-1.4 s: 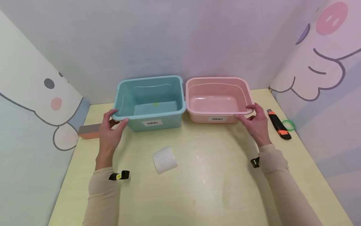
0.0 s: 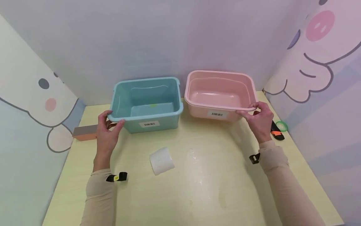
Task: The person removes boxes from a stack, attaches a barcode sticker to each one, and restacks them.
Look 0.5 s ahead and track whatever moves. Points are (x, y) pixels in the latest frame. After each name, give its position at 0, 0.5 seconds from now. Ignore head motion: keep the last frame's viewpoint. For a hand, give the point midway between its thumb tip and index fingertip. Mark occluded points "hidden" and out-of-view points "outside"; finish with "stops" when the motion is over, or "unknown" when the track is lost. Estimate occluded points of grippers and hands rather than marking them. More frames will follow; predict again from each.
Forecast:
pink plastic box: (219, 95) (219, 75)
right hand: (246, 109) (248, 93)

